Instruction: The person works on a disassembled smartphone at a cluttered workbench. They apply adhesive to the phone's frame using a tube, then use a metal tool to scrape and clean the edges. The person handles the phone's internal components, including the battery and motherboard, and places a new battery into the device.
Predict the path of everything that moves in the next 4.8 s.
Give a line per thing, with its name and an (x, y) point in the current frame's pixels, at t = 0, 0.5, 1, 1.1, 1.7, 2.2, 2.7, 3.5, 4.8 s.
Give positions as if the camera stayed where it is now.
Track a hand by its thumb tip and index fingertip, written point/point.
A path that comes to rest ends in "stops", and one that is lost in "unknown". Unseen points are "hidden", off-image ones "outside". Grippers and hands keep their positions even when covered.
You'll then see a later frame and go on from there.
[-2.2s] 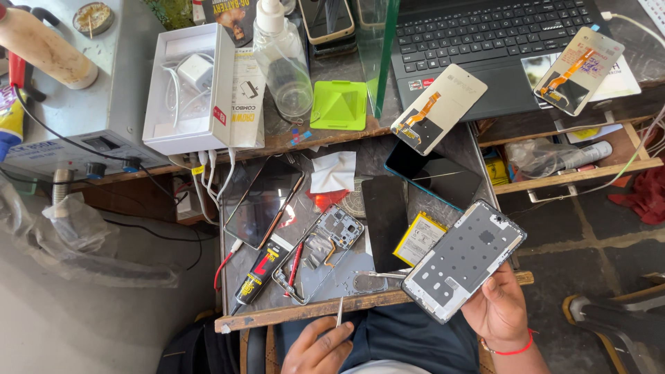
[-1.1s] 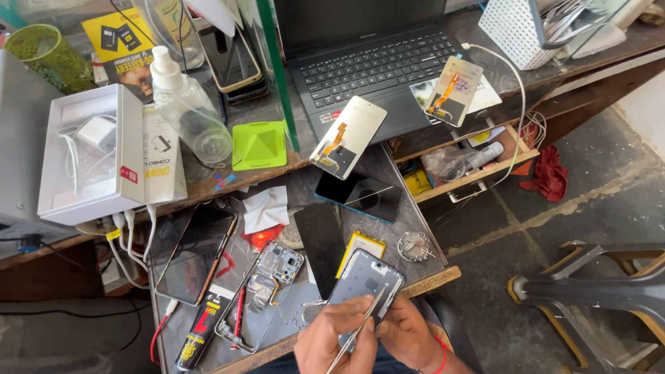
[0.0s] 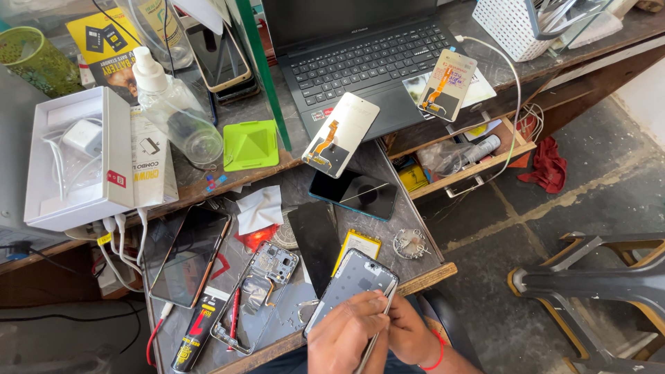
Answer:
grey smartphone frame: (355, 290) (359, 286) (362, 282) (361, 281) (364, 282) (370, 278) (371, 275) (387, 264) (396, 258)
thin metal scraping tool: (374, 338) (350, 345) (345, 349) (344, 349) (324, 369) (323, 373) (322, 370) (277, 371) (297, 363)
left hand: (386, 319)/(378, 320) (374, 324)/(365, 322) (364, 334)/(356, 329) (361, 336)/(353, 331) (345, 353)/(339, 350) (339, 357)/(333, 359) (332, 362)/(327, 362) (296, 353)/(285, 358) outside
right hand: (377, 322)/(366, 302) (380, 322)/(364, 294) (384, 314)/(369, 288) (384, 312)/(369, 287) (389, 300)/(376, 275) (393, 294)/(381, 265) (395, 293)/(384, 267) (405, 285)/(398, 254) (413, 280)/(407, 251)

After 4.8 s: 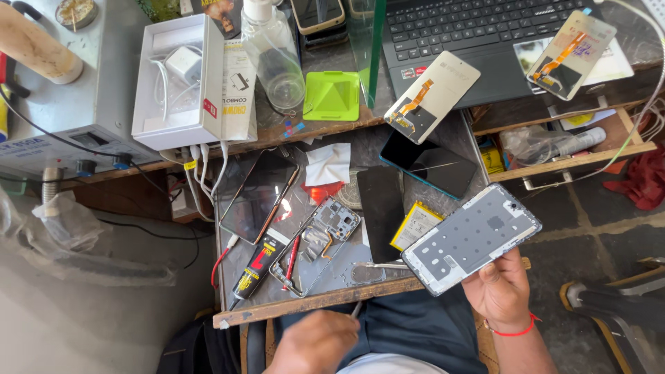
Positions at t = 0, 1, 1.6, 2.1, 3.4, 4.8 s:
grey smartphone frame: (471, 239) (471, 237) (469, 240) (469, 240) (394, 222) (449, 254)
thin metal scraping tool: (351, 318) (315, 334) (332, 323) (340, 313) (296, 350) (372, 323)
left hand: (344, 345)/(344, 337) (332, 323)/(323, 312) (338, 334)/(338, 327) (338, 355)/(340, 342) (319, 327)/(311, 326) (394, 308)/(384, 311)
right hand: (486, 265)/(485, 234) (487, 265)/(483, 234) (483, 266)/(481, 235) (485, 268)/(483, 236) (418, 237)/(405, 202) (469, 281)/(461, 248)

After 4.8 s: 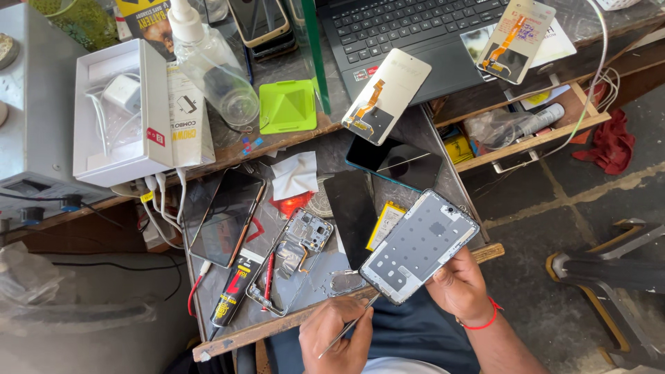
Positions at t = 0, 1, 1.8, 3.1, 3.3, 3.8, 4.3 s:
grey smartphone frame: (419, 246) (414, 250) (410, 257) (403, 269) (403, 269) (400, 275) (399, 277)
thin metal scraping tool: (347, 327) (322, 328) (345, 323) (374, 308) (380, 304) (390, 298) (396, 294)
left hand: (368, 308)/(357, 313) (348, 294)/(339, 302) (362, 288)/(354, 294) (378, 267)/(370, 271) (378, 262)/(372, 267) (378, 254)/(373, 256) (382, 249)/(376, 253)
right hand: (440, 271)/(430, 238) (437, 272)/(425, 245) (435, 278)/(419, 245) (431, 284)/(409, 254) (431, 285)/(408, 255) (431, 286)/(408, 261) (431, 289)/(406, 266)

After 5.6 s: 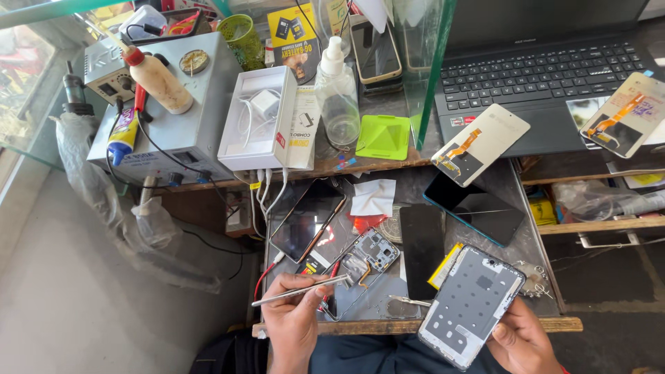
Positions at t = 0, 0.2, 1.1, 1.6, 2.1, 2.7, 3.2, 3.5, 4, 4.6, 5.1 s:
grey smartphone frame: (471, 308) (471, 307) (471, 309) (471, 309) (468, 307) (473, 306) (481, 308) (492, 297) (569, 298) (509, 305) (515, 302)
thin metal scraping tool: (300, 290) (302, 287) (453, 207) stops
small white cleaning cloth: (373, 197) (373, 197) (373, 197) (387, 196) (396, 201) (446, 157) (516, 94) stops
left hand: (321, 288)/(311, 283) (325, 280)/(319, 276) (399, 205)/(424, 195) (379, 192)/(377, 194) (385, 189)/(384, 190) (526, 78)/(530, 67) (417, 273)/(427, 267) (412, 324)/(439, 319) outside/(458, 364) (432, 340)/(446, 331) (414, 324)/(427, 318)
right hand: (498, 327)/(484, 289) (499, 326)/(485, 288) (502, 330)/(485, 291) (502, 330)/(486, 291) (502, 327)/(481, 290) (507, 328)/(485, 288) (520, 327)/(494, 288) (531, 321)/(504, 285) (601, 326)/(580, 285) (548, 328)/(522, 292) (559, 325)/(532, 287)

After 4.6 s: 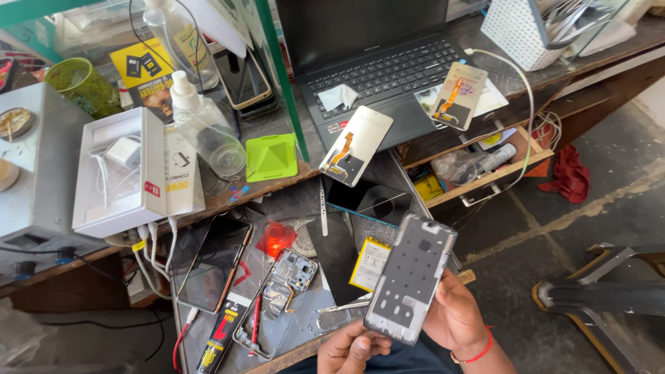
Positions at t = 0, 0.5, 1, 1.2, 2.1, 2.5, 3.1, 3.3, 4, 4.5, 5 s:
grey smartphone frame: (410, 278) (414, 273) (398, 287) (391, 276) (373, 283) (329, 294) (321, 291) (322, 290) (334, 304) (326, 303) (302, 301)
left hand: (363, 337)/(375, 322) (350, 327)/(361, 316) (329, 325)/(354, 295) (362, 346)/(317, 286) (370, 334)/(327, 264) (337, 365)/(315, 272) (333, 362)/(313, 276) (333, 359)/(312, 277) (333, 373)/(320, 289) (326, 372)/(317, 286) (311, 371)/(293, 287)
right hand: (442, 287)/(418, 262) (449, 281)/(424, 255) (431, 289)/(401, 264) (418, 291)/(397, 263) (404, 306)/(380, 273) (378, 312)/(378, 310) (330, 346)/(335, 331) (330, 338)/(338, 330) (343, 339)/(352, 331) (341, 323)/(345, 314) (347, 331)/(338, 314)

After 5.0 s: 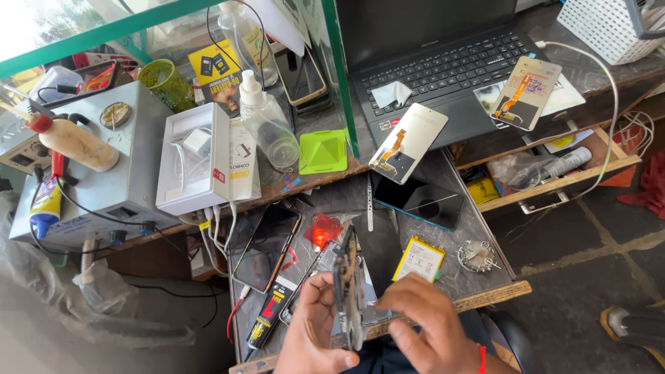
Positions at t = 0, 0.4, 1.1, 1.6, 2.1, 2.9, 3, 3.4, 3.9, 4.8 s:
grey smartphone frame: (349, 289) (357, 288) (363, 288) (367, 295) (378, 282) (394, 280) (397, 280) (421, 269) (451, 255) (512, 260)
left hand: (356, 356)/(341, 274) (365, 355)/(344, 277) (372, 356)/(349, 280) (377, 349)/(347, 280) (384, 340)/(346, 275) (392, 364)/(337, 265) (379, 349)/(332, 268) (295, 309)/(299, 310) (311, 307)/(309, 296) (381, 269)/(380, 276)
right hand: (392, 324)/(385, 306) (371, 323)/(383, 322) (373, 304)/(386, 294) (382, 321)/(375, 295) (388, 325)/(376, 284) (404, 315)/(391, 258) (410, 314)/(394, 256) (441, 294)/(410, 241) (465, 281)/(440, 229) (545, 284)/(501, 227)

